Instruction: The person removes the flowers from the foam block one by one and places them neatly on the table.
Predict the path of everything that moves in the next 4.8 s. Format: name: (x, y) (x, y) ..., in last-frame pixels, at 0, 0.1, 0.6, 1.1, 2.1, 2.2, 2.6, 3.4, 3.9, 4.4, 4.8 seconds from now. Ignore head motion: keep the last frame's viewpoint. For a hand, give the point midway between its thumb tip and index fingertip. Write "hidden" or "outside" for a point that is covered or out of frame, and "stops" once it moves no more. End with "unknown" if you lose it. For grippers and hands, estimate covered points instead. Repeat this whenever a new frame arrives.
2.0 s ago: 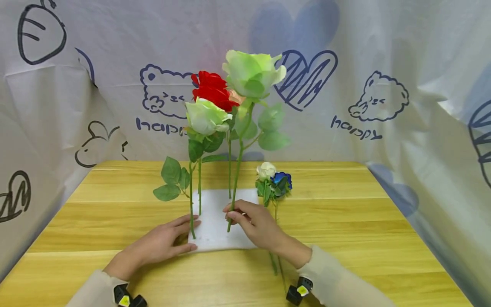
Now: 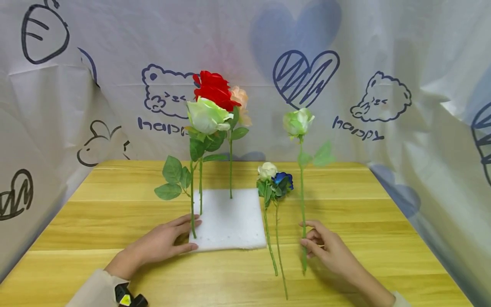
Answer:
small pale green rose: (302, 179) (304, 183) (308, 201) (307, 214) (302, 221) stops
right hand: (294, 229) (297, 231) (303, 240) (303, 245) (303, 245) (303, 246) (303, 250) (300, 238) (280, 228) (254, 227) (234, 226)

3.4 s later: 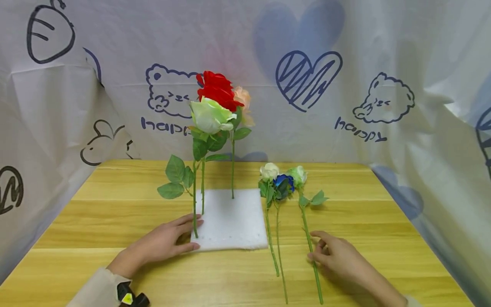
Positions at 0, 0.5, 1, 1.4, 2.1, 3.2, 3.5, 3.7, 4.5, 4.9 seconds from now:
right hand: (302, 238) (281, 229) (255, 227) (236, 226) (209, 221) (194, 223) stops

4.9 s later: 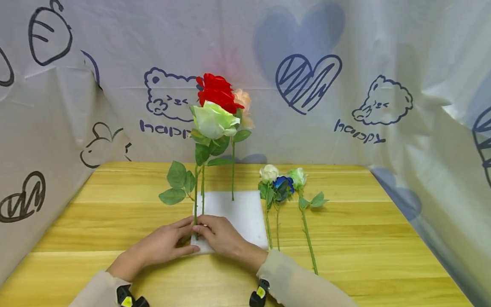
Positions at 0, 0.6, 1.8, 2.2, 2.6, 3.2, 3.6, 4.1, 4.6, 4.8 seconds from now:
large pale green rose: (196, 171) (197, 173) (193, 172) (195, 172) (197, 171) (199, 172) (211, 147) (234, 139) (260, 145) (273, 147)
right hand: (195, 226) (197, 227) (195, 225) (196, 225) (196, 224) (197, 221) (202, 209) (221, 200) (240, 201) (251, 202)

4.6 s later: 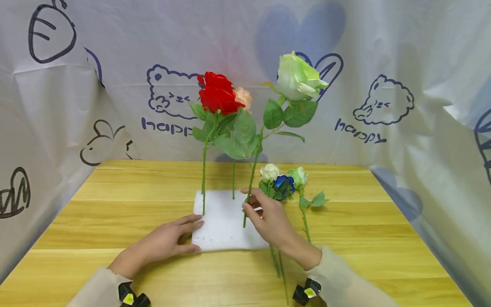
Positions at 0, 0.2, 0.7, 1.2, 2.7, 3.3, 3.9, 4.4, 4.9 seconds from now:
large pale green rose: (260, 141) (273, 143) (296, 151) (314, 160) (329, 213) (332, 226) (327, 233) stops
right hand: (240, 197) (250, 198) (273, 203) (298, 212) (329, 250) (332, 257) (327, 253) (325, 245) (312, 232)

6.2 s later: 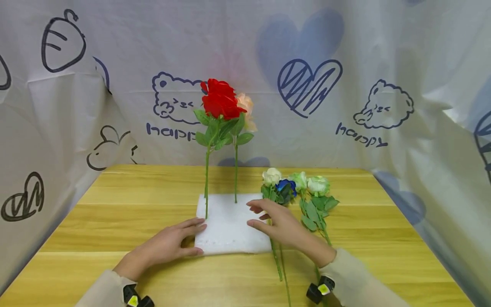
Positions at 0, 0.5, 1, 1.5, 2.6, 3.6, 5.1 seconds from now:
large red rose: (208, 151) (208, 151) (208, 151) (208, 151) (208, 150) (207, 149) (245, 143)
right hand: (245, 210) (227, 204) (217, 201) (211, 199) (205, 200) (204, 198) (243, 194)

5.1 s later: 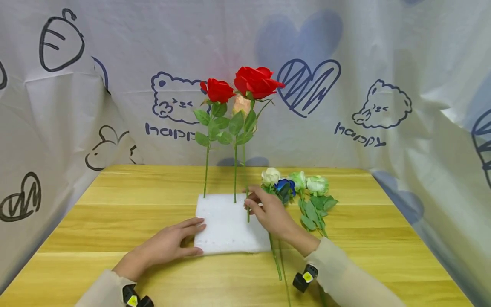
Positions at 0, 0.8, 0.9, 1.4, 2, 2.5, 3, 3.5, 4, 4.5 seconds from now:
large red rose: (244, 143) (271, 147) (276, 150) (293, 159) (305, 172) (321, 185) (334, 201) (346, 218) (349, 229) (344, 232)
right hand: (242, 194) (267, 201) (271, 202) (289, 207) (305, 217) (322, 226) (333, 237) (346, 248) (350, 257) (347, 252)

